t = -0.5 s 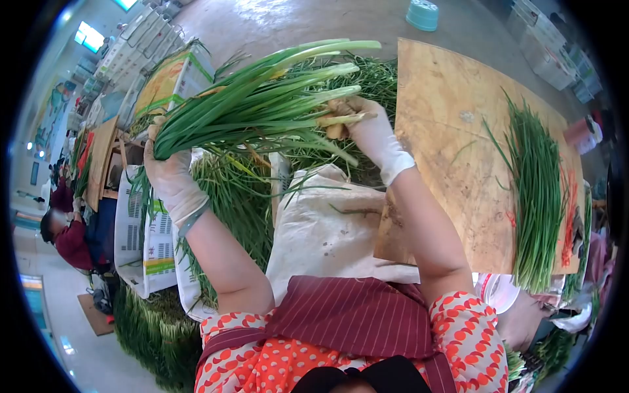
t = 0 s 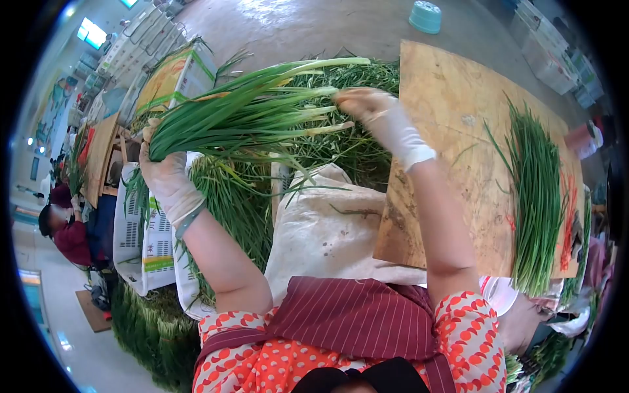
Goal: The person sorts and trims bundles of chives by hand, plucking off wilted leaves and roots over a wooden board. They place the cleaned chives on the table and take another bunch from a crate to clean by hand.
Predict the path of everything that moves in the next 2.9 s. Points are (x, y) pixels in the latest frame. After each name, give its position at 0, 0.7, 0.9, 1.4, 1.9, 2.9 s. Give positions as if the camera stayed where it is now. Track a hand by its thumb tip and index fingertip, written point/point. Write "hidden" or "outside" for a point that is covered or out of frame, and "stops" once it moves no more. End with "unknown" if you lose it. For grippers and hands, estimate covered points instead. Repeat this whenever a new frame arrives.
bunch of green chives: (241, 110) (237, 109) (241, 108) (247, 106) (248, 103) (242, 72)
left hand: (147, 140)/(144, 130) (142, 137)/(138, 127) (143, 133)/(141, 120) (146, 133)/(143, 117) (153, 126)/(150, 114) (160, 72)/(159, 73)
right hand: (351, 101)/(350, 89) (390, 86)/(388, 85) (339, 105)/(344, 92) (371, 78)/(361, 76) (319, 108)/(311, 105) (428, 160)/(399, 159)

